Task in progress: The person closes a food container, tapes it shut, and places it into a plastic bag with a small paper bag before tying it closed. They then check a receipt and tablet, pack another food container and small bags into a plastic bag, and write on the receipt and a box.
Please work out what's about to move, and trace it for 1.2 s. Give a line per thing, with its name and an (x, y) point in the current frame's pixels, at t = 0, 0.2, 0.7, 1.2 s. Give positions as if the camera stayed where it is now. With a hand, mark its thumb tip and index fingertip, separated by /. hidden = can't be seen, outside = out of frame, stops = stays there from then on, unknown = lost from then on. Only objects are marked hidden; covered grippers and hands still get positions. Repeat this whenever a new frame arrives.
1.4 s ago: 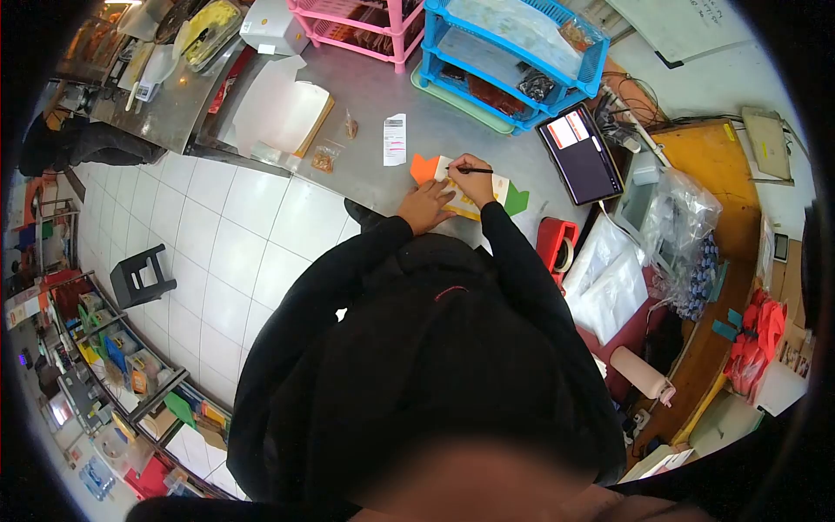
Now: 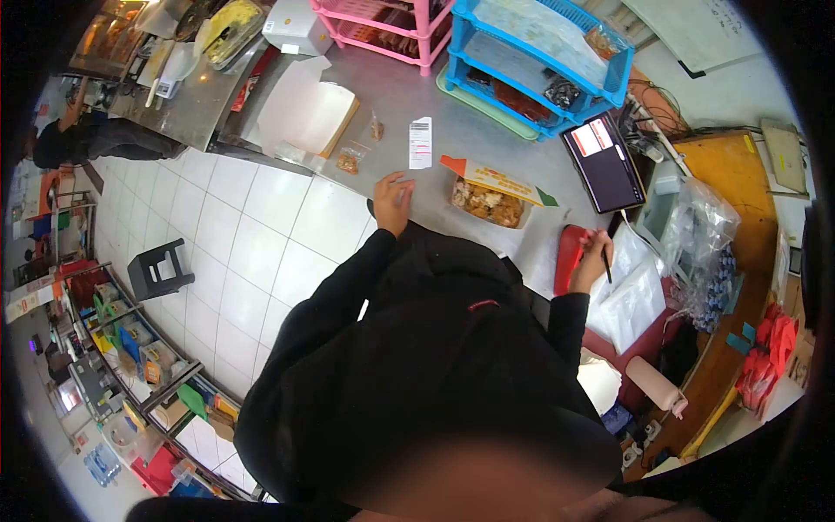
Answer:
small clear bag of brown condiment: (350, 159) (347, 161) (346, 152) (352, 135)
left hand: (413, 189)/(409, 179) (362, 163)/(353, 163) (358, 160)/(347, 138) (362, 149)/(347, 130)
right hand: (606, 233)/(596, 229) (610, 234)/(594, 233) (602, 235)/(586, 230) (493, 203)/(483, 194)

